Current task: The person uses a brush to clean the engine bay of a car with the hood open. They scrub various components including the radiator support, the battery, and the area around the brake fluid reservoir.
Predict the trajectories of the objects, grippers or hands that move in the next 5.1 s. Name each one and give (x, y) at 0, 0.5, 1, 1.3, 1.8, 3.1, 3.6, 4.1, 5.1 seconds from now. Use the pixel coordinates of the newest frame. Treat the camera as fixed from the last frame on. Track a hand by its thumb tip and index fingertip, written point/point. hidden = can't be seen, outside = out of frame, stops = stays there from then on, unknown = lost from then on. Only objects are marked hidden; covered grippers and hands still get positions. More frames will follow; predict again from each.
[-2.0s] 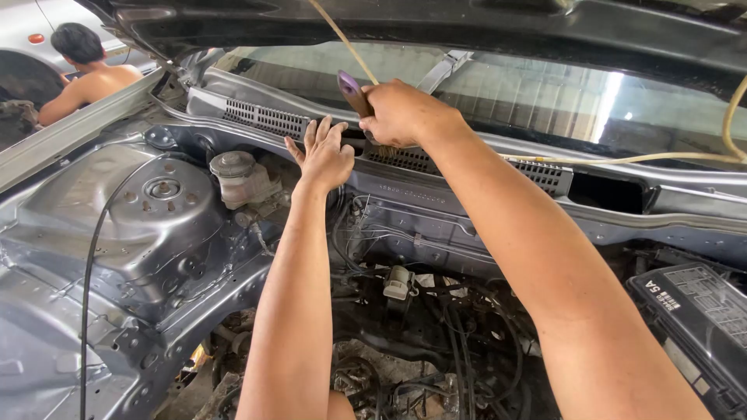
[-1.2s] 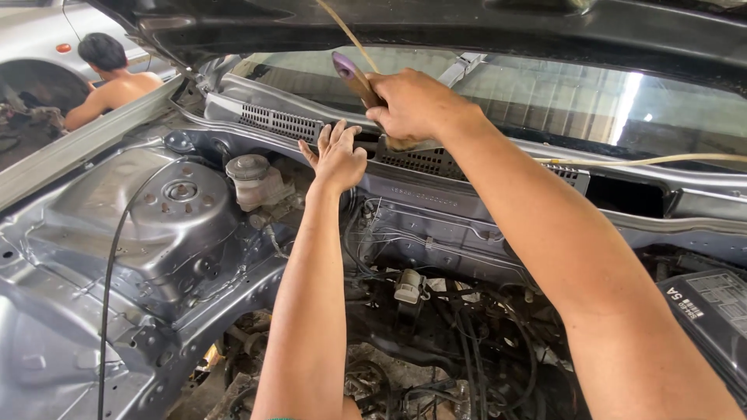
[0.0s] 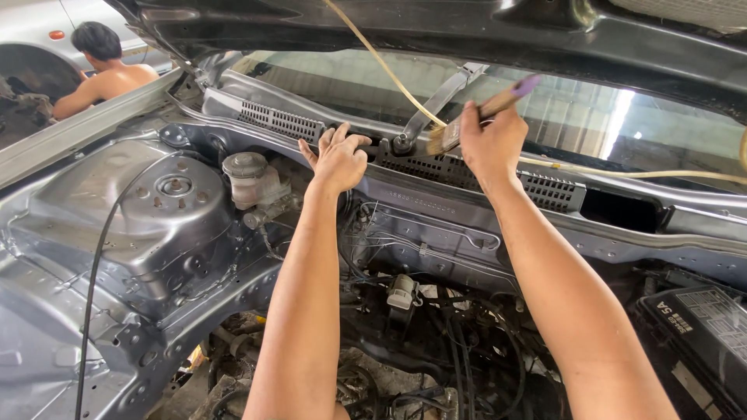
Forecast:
paintbrush with purple-tipped wooden handle: (479, 114) (457, 120) (437, 126) (434, 116) (371, 83) (402, 89) (394, 114) (403, 116) (388, 118)
right hand: (469, 108)/(475, 117) (448, 112)/(455, 125) (434, 126)/(441, 130) (419, 124)/(435, 124) (341, 93)/(371, 59) (390, 83)/(396, 68) (386, 124)/(396, 113) (391, 117)/(404, 104) (381, 131)/(390, 99)

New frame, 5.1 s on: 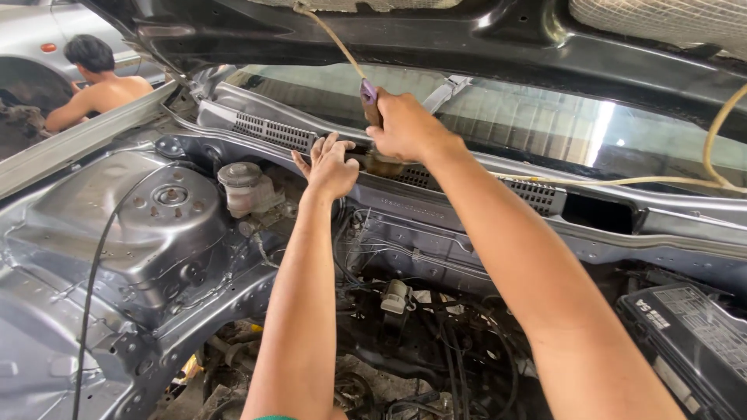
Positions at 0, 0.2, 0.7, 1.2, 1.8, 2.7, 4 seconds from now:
paintbrush with purple-tipped wooden handle: (376, 124) (386, 129) (387, 119) (374, 123) (525, 122) (544, 118) (415, 105)
pale yellow washer hose: (514, 177) (514, 177) (514, 177) (514, 177) (492, 169) (487, 226) (448, 219)
left hand: (351, 163)/(353, 146) (352, 163)/(354, 145) (349, 163)/(355, 148) (348, 163)/(355, 147) (409, 148)/(377, 126) (403, 216)/(361, 170) (394, 228)/(363, 170)
right hand: (369, 135)/(378, 106) (378, 137)/(387, 121) (372, 118)/(381, 107) (370, 134)/(370, 106) (517, 123)/(522, 118) (545, 111)/(543, 109) (417, 92)/(416, 95)

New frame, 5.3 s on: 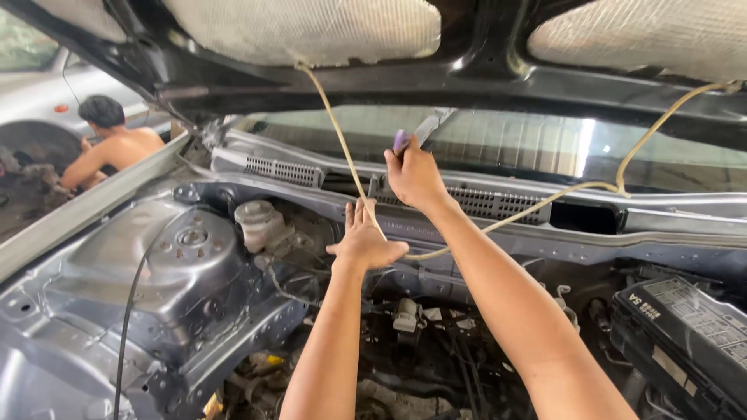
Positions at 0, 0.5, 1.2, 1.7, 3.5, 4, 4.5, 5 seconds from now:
paintbrush with purple-tipped wooden handle: (398, 152) (393, 161) (425, 148) (446, 160) hidden outside (451, 418) (434, 414)
pale yellow washer hose: (483, 231) (450, 247) (459, 242) (462, 241) (496, 230) hidden hidden hidden
left hand: (405, 248)/(374, 203) (406, 248)/(373, 202) (406, 248)/(372, 203) (406, 249)/(373, 203) (443, 219)/(399, 201) (371, 336)/(372, 341) (407, 364)/(398, 369) (423, 363)/(410, 370)
right hand: (387, 153)/(400, 156) (380, 142)/(394, 145) (414, 125)/(422, 133) (439, 142)/(441, 150) unknown

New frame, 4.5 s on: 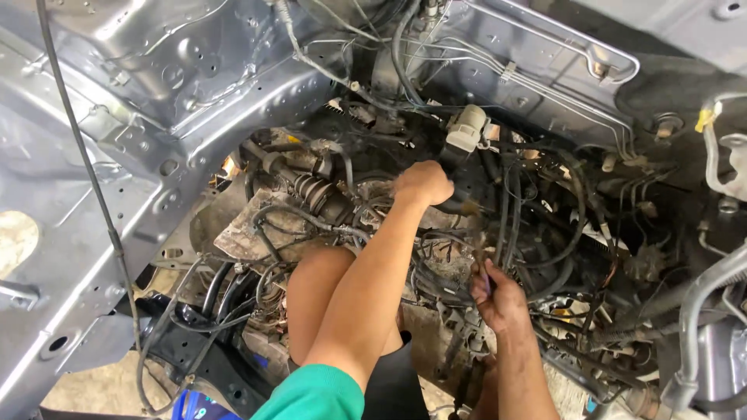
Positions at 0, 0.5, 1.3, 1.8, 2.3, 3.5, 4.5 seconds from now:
paintbrush with purple-tipped wooden handle: (480, 249) (463, 241) (419, 234) (445, 235) (453, 250) (422, 234) (546, 236)
left hand: (451, 188)/(435, 188) (470, 192)/(450, 194) (483, 153)/(476, 112) (480, 141)/(481, 113) (475, 139)/(478, 111) (480, 137)/(479, 111) (475, 142)/(459, 120)
right hand: (485, 259)/(483, 264) (469, 250)/(464, 248) (419, 242)/(415, 231) (437, 254)/(435, 246) (447, 246)/(453, 239) (429, 225)/(433, 225) (575, 246)/(564, 237)

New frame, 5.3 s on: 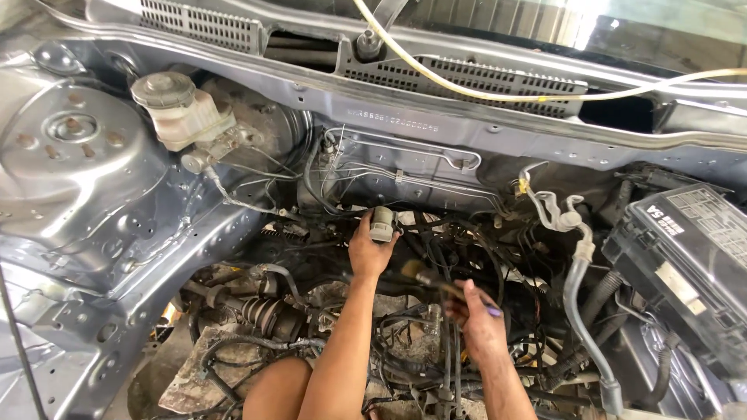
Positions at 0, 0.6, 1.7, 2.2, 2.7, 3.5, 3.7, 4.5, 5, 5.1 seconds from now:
paintbrush with purple-tipped wooden handle: (449, 288) (429, 231) (364, 157) (351, 152) (349, 149) (308, 199) (312, 148) (284, 127) (307, 153) (303, 160)
right hand: (467, 287)/(456, 286) (437, 232)/(437, 223) (370, 170)/(363, 158) (351, 162)/(348, 151) (344, 152)/(345, 146) (311, 182)/(311, 180) (317, 156)/(316, 148) (283, 131)/(280, 125) (300, 152)/(296, 149) (307, 164)/(304, 157)

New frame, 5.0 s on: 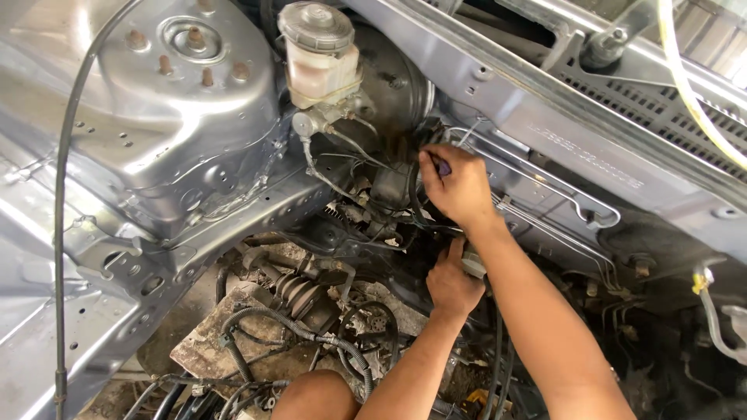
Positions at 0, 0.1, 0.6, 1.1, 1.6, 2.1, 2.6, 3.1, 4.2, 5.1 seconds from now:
paintbrush with purple-tipped wooden handle: (430, 156) (426, 165) (560, 386) outside outside outside outside outside outside outside
left hand: (475, 270)/(464, 238) (476, 268)/(463, 242) (474, 266)/(435, 236) (602, 374)/(578, 391) outside outside outside outside outside outside
right hand: (422, 153)/(418, 148) (430, 171)/(429, 162) (565, 409)/(554, 394) outside outside outside outside outside outside outside

